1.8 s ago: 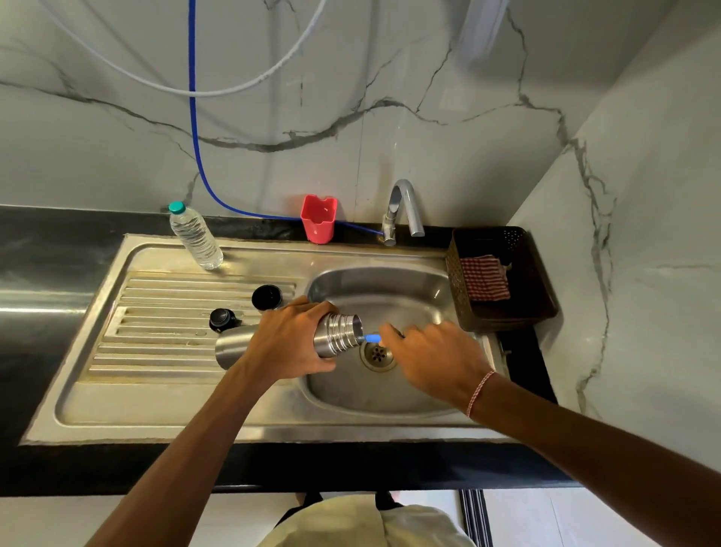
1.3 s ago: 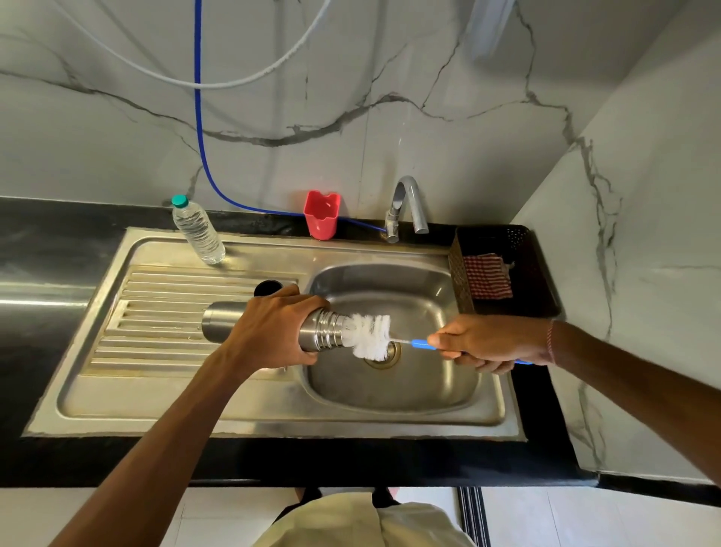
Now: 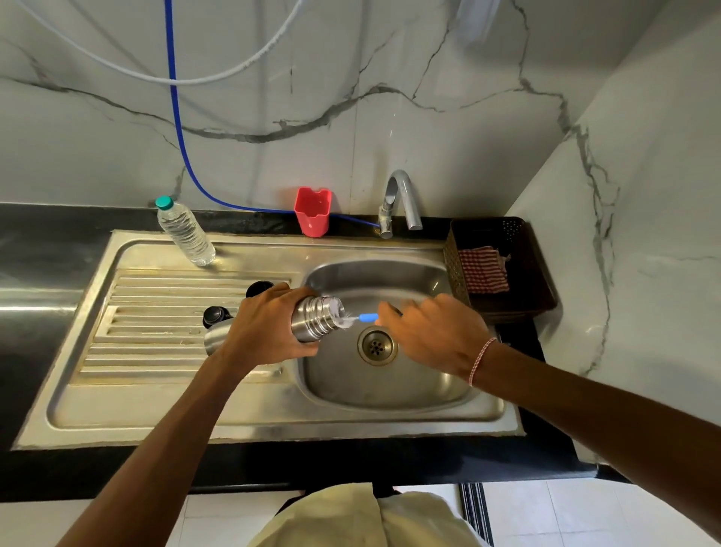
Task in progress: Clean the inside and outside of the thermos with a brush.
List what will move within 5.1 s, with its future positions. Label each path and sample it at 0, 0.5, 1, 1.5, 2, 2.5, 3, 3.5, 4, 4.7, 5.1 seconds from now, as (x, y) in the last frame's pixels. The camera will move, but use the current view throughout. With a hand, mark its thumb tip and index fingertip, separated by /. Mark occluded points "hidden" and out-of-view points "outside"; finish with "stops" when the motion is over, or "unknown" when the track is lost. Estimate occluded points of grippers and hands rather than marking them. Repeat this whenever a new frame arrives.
stainless steel thermos: (278, 328) (263, 323) (274, 324) (290, 323) (273, 331) (260, 336) (260, 330) (263, 337) (259, 336) (246, 337) (245, 334)
blue and white bottle brush: (351, 318) (373, 315) (364, 324) (365, 312) (385, 324) (390, 315) (414, 310) (400, 286) (415, 281) (389, 265) (409, 271)
left hand: (317, 349)/(314, 301) (302, 347)/(305, 302) (313, 354)/(318, 308) (330, 349)/(329, 301) (314, 359)/(316, 307) (304, 356)/(303, 312) (304, 352)/(306, 307) (308, 357)/(308, 314) (308, 349)/(304, 303) (295, 334)/(284, 302) (295, 343)/(291, 296)
right hand: (400, 323)/(403, 312) (427, 313)/(447, 322) (411, 321)/(445, 337) (398, 308)/(407, 309) (428, 322)/(468, 335) (444, 317)/(449, 311) (463, 299)/(491, 318) (460, 279)/(473, 271) (459, 267)/(461, 270) (443, 251)/(449, 239) (443, 269)/(447, 281)

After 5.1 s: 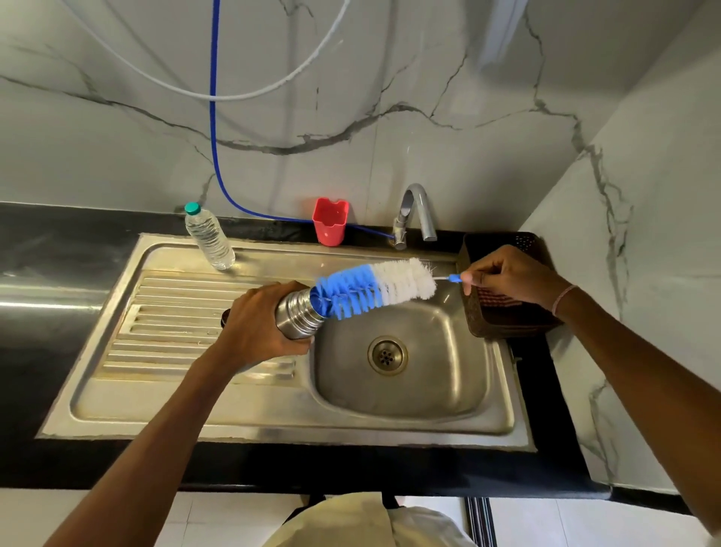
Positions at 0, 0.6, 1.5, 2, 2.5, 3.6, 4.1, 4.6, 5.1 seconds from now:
stainless steel thermos: (265, 333) (262, 340) (258, 334) (258, 330) (273, 322) (286, 288) (283, 296) (287, 310) (295, 303)
blue and white bottle brush: (424, 280) (388, 256) (421, 277) (435, 258) (419, 307) (383, 205) (360, 179) (343, 183) (367, 153)
left hand: (311, 344)/(310, 299) (307, 343)/(295, 312) (313, 324)/(292, 299) (309, 319)/(287, 298) (308, 313)/(295, 288) (317, 278)/(293, 249) (315, 286)/(284, 260) (323, 308)/(286, 271) (331, 296)/(295, 265)
right hand: (457, 278)/(460, 291) (435, 230)/(442, 225) (490, 259)/(477, 258) (503, 244)/(493, 238) (467, 331)/(468, 312) (410, 220)/(418, 225) (387, 163)/(392, 155) (360, 161)/(362, 157) (393, 137)/(412, 121)

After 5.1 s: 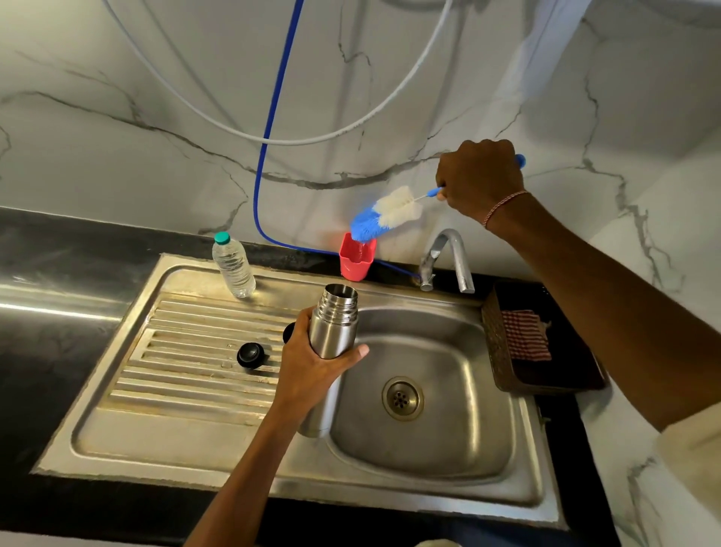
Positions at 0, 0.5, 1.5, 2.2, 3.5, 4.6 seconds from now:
stainless steel thermos: (328, 354) (326, 359) (392, 378) (415, 395) (406, 381) (398, 383)
blue and white bottle brush: (413, 202) (430, 248) (487, 372) (469, 351) (457, 342) (459, 347)
left hand: (366, 351)/(329, 312) (365, 350)/(333, 319) (431, 360)/(413, 334) (449, 371)/(431, 363) (444, 360)/(423, 350) (430, 366)/(413, 352)
right hand: (443, 189)/(464, 175) (464, 264)/(470, 266) (538, 390)/(531, 419) (522, 374)/(521, 405) (517, 356)/(514, 388) (520, 360)/(514, 392)

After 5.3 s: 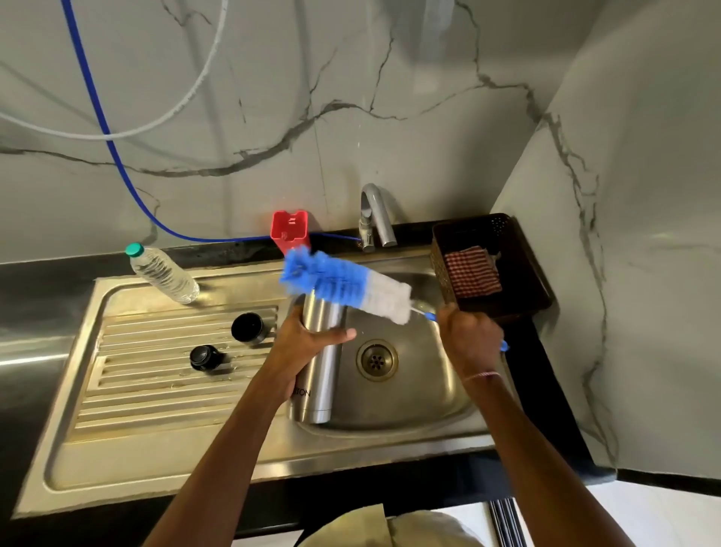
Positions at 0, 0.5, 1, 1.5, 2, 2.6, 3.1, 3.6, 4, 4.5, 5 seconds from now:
blue and white bottle brush: (398, 303) (412, 304) (402, 300) (377, 289) (360, 286) (386, 293) (394, 293) (380, 287) (394, 292) (377, 284) (354, 276)
left hand: (360, 335)/(330, 304) (336, 330)/(317, 312) (344, 329)/(333, 323) (353, 325)/(338, 303) (360, 326)/(343, 302) (344, 328)/(322, 302) (346, 330)/(314, 302) (348, 327)/(311, 309) (342, 315)/(327, 303) (348, 317)/(328, 296) (341, 314)/(328, 297)
right hand: (457, 301)/(457, 331) (467, 302)/(467, 334) (458, 302)/(460, 333) (435, 289)/(433, 322) (419, 281)/(418, 315) (438, 294)/(437, 323) (448, 291)/(445, 323) (438, 286)/(438, 317) (452, 291)/(451, 322) (433, 284)/(432, 315) (413, 270)/(412, 304)

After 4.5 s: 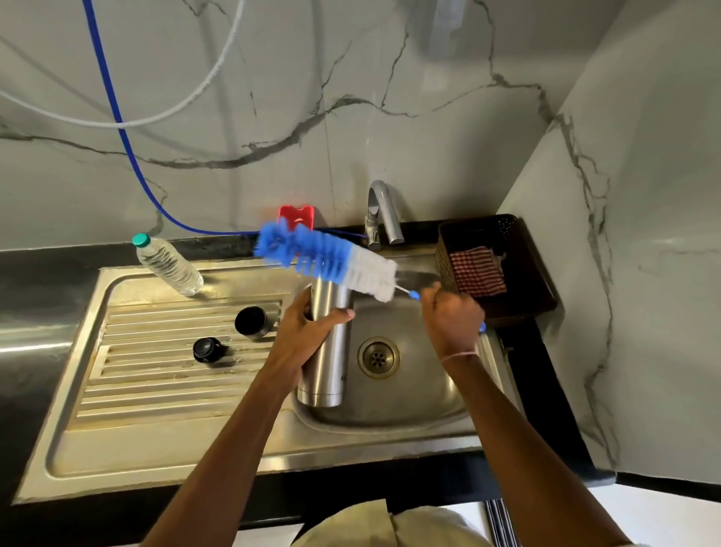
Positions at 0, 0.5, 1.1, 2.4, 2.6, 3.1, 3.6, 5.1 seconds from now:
stainless steel thermos: (327, 332) (325, 333) (268, 335) (271, 332) (277, 333) (276, 331) (283, 317) (327, 306)
blue and white bottle brush: (383, 281) (361, 272) (350, 200) (321, 181) (338, 189) (344, 195) (372, 255) (409, 276)
left hand: (354, 314)/(335, 292) (347, 310)/(335, 293) (290, 318)/(269, 298) (292, 315)/(274, 294) (298, 317)/(277, 293) (300, 314)/(278, 291) (280, 282)/(292, 291) (305, 270)/(340, 290)
right hand: (440, 282)/(438, 314) (420, 269)/(418, 302) (378, 197)/(401, 211) (361, 173)/(363, 181) (381, 190)/(386, 207) (375, 199)/(390, 204) (401, 268)/(390, 292) (457, 283)/(455, 314)

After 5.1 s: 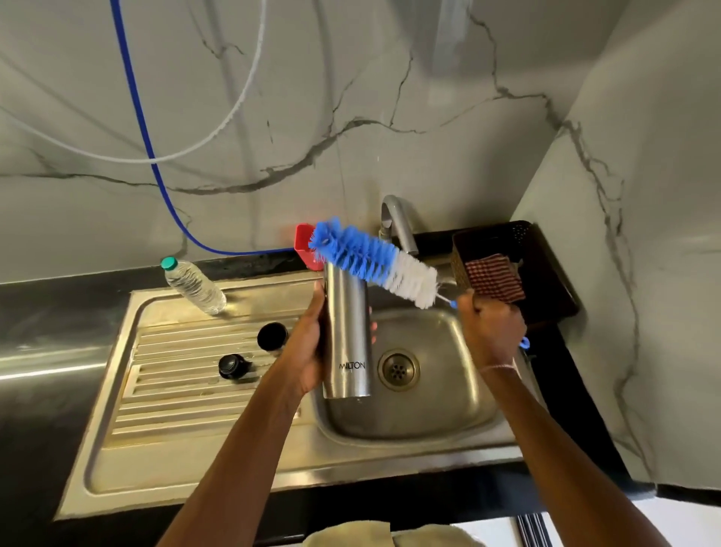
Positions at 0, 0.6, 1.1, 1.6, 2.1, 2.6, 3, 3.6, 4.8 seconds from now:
stainless steel thermos: (346, 319) (351, 312) (344, 314) (349, 311) (343, 305) (344, 301) (323, 290) stops
blue and white bottle brush: (425, 286) (433, 291) (429, 272) (431, 269) (430, 269) (429, 275) (423, 357) (427, 349) (414, 319)
left hand: (324, 285)/(358, 303) (345, 274)/(368, 295) (318, 278)/(362, 293) (319, 279)/(364, 294) (318, 277)/(357, 292) (329, 269)/(364, 288) (309, 255)/(344, 284) (307, 258)/(345, 281) (315, 263)/(351, 275)
right hand: (473, 291)/(474, 322) (484, 295)/(483, 326) (485, 271)/(484, 302) (490, 261)/(490, 293) (489, 262)/(488, 291) (486, 270)/(487, 300) (476, 335)/(478, 373) (479, 328)/(483, 365) (471, 304)/(470, 340)

